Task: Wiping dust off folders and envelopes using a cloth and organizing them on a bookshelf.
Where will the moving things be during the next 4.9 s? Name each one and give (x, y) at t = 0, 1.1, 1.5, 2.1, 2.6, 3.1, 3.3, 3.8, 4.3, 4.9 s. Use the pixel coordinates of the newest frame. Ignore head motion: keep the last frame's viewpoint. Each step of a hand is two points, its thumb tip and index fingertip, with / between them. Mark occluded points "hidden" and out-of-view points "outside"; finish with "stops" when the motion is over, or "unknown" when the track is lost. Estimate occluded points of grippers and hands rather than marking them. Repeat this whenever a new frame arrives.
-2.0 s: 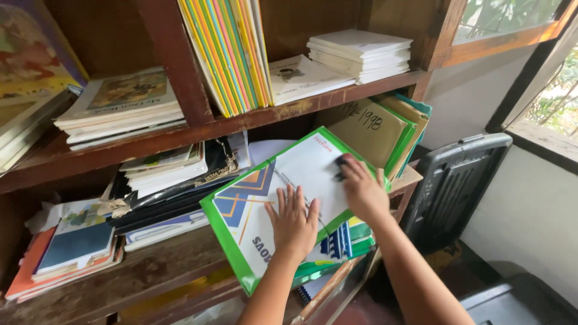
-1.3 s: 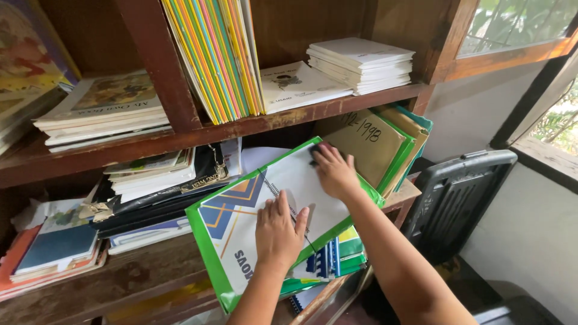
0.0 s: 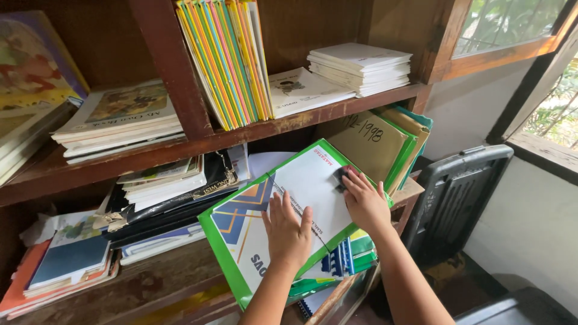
green expanding folder with white label: (291, 217) (292, 215) (294, 218) (293, 212) (290, 217) (285, 214) (287, 214) (292, 211) (300, 184) (299, 163)
red and black cloth: (343, 178) (310, 198) (287, 188) (317, 186) (319, 194) (306, 208) (352, 195) (338, 203) (355, 178) (343, 158)
left hand: (309, 210)/(286, 193) (300, 204)/(282, 194) (269, 207)/(266, 201) (286, 241)/(278, 225) (278, 261)/(271, 237) (288, 291)/(267, 240) (285, 288)/(269, 238) (283, 257)/(287, 225) (283, 214)/(291, 194) (273, 182)/(231, 184)
right hand: (346, 193)/(344, 179) (326, 217)/(318, 207) (295, 203)/(288, 196) (320, 204)/(317, 189) (318, 215)/(316, 199) (310, 233)/(302, 217) (348, 214)/(347, 199) (334, 220)/(349, 194) (348, 188)/(374, 173) (338, 157)/(358, 142)

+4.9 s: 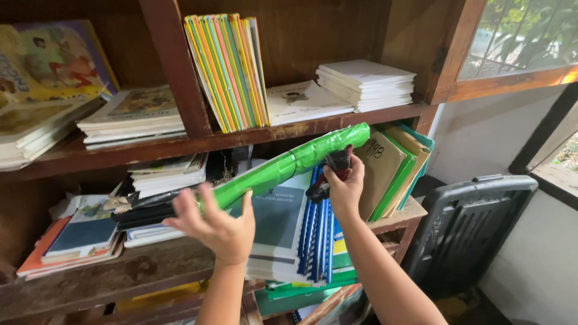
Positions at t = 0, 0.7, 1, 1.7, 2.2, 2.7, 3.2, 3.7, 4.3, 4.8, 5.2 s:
green expanding folder with white label: (280, 170) (278, 165) (281, 166) (279, 160) (280, 162) (278, 164) (279, 136) (329, 80) outside outside outside
red and black cloth: (332, 170) (328, 166) (326, 171) (277, 207) (276, 200) (276, 200) (276, 200) (276, 200) (276, 200) hidden hidden
left hand: (250, 184)/(206, 181) (246, 184)/(184, 193) (245, 184)/(188, 190) (246, 177)/(190, 184) (241, 181)/(190, 184) (240, 186)/(182, 186) (231, 154)/(151, 157) (268, 108)/(176, 98) (280, 34)/outside outside outside
right hand: (325, 168)/(346, 155) (320, 159)/(354, 142) (318, 160)/(347, 143) (277, 219)/(279, 196) (340, 156)/(362, 143) (326, 161)/(331, 150) (344, 145)/(354, 129) (399, 93)/(422, 72) (417, 20)/(462, 9) outside outside

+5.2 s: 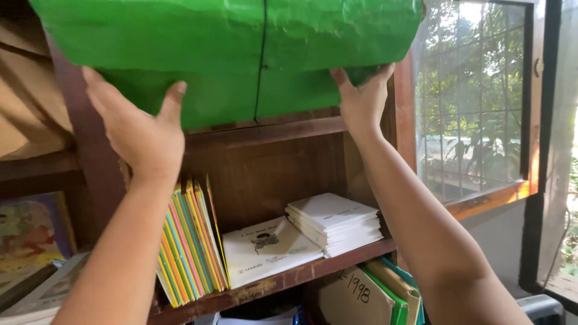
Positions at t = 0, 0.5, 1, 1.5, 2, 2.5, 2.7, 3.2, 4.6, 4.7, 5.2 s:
green expanding folder with white label: (244, 52) (241, 64) (236, 59) (232, 60) (239, 70) (238, 73) (237, 79) (225, 82) (217, 89) stops
left hand: (180, 82)/(89, 66) (193, 80)/(131, 59) (177, 73)/(122, 58) (176, 73)/(130, 65) (200, 108)/(157, 87) (211, 118)/(157, 91) (207, 125)/(155, 95) (185, 126)/(141, 90) (169, 136)/(136, 94) (170, 136)/(138, 94) (180, 142)/(160, 102)
right hand: (334, 70)/(381, 49) (307, 76)/(350, 64) (301, 61)/(348, 43) (306, 66)/(330, 58) (302, 96)/(321, 54) (290, 110)/(316, 63) (287, 118)/(315, 67) (284, 112)/(295, 66) (283, 120)/(287, 87) (283, 120)/(286, 86) (291, 128)/(281, 97)

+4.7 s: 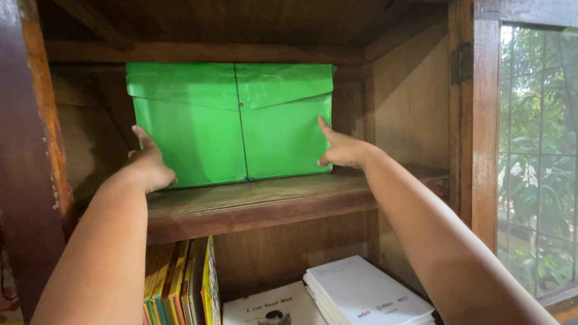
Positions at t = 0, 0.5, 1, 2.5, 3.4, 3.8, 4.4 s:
left hand: (172, 182)/(134, 129) (186, 185)/(165, 134) (205, 183)/(189, 151) (231, 181)/(182, 140) outside outside outside
right hand: (318, 165)/(322, 119) (327, 173)/(314, 131) (323, 160)/(319, 119) (289, 183)/(316, 136) outside outside outside

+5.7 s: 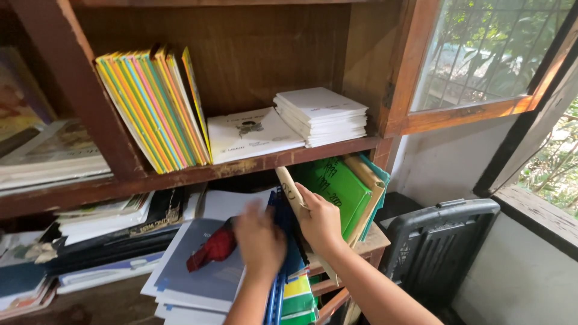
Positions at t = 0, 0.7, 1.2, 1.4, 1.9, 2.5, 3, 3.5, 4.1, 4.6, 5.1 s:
red and black cloth: (215, 247) (209, 200) (218, 225) (233, 222) (229, 227) (260, 199) (297, 210) (264, 229) (247, 210) (253, 202) (249, 236)
brown envelope marked 1992-1998: (296, 200) (261, 243) (229, 252) (222, 249) (233, 250) (235, 259) (232, 254) (232, 252) (249, 255) stops
left hand: (275, 230)/(270, 208) (213, 214)/(203, 201) (213, 230)/(210, 222) (226, 243)/(227, 219) (220, 257)/(219, 239) (221, 260)/(221, 237) (222, 257)/(221, 234) (224, 256)/(222, 234) (210, 241)/(205, 229) (189, 239)/(198, 232) (220, 252)/(213, 234)
right hand: (308, 212)/(297, 185) (211, 228)/(220, 222) (215, 218)/(220, 206) (221, 228)/(235, 199) (218, 260)/(219, 234) (262, 221)/(265, 215) (289, 234)/(286, 216) (262, 250)/(254, 237) (241, 233)/(242, 220) (244, 227)/(249, 207) (254, 263)/(245, 241)

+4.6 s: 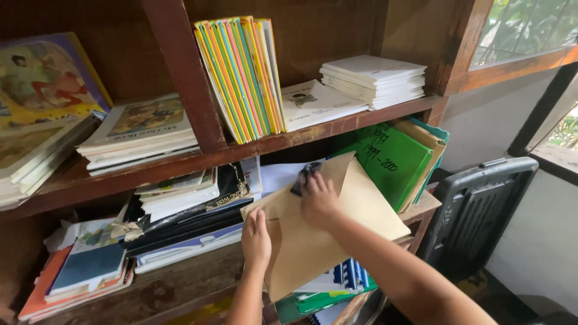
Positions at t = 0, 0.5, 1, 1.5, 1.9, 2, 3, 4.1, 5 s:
red and black cloth: (307, 178) (315, 208) (349, 203) (302, 199) (343, 172) (318, 185) (389, 180) (396, 185) (405, 178)
brown envelope marked 1992-1998: (318, 224) (314, 227) (314, 226) (317, 230) (314, 232) (315, 231) (316, 230) (328, 235) (309, 226)
left hand: (260, 215)/(263, 209) (288, 226)/(274, 211) (287, 227)/(271, 213) (304, 216)/(289, 200) (305, 217)/(291, 200) (305, 218)/(291, 201) (351, 242)/(322, 210) (295, 211)/(284, 194) (315, 244)/(317, 242)
right hand: (304, 201)/(305, 182) (328, 231)/(315, 212) (355, 234)/(347, 207) (324, 220)/(302, 201) (345, 200)/(341, 179) (334, 215)/(322, 192) (398, 187)/(390, 191) (384, 199)/(388, 188) (412, 184)/(406, 177)

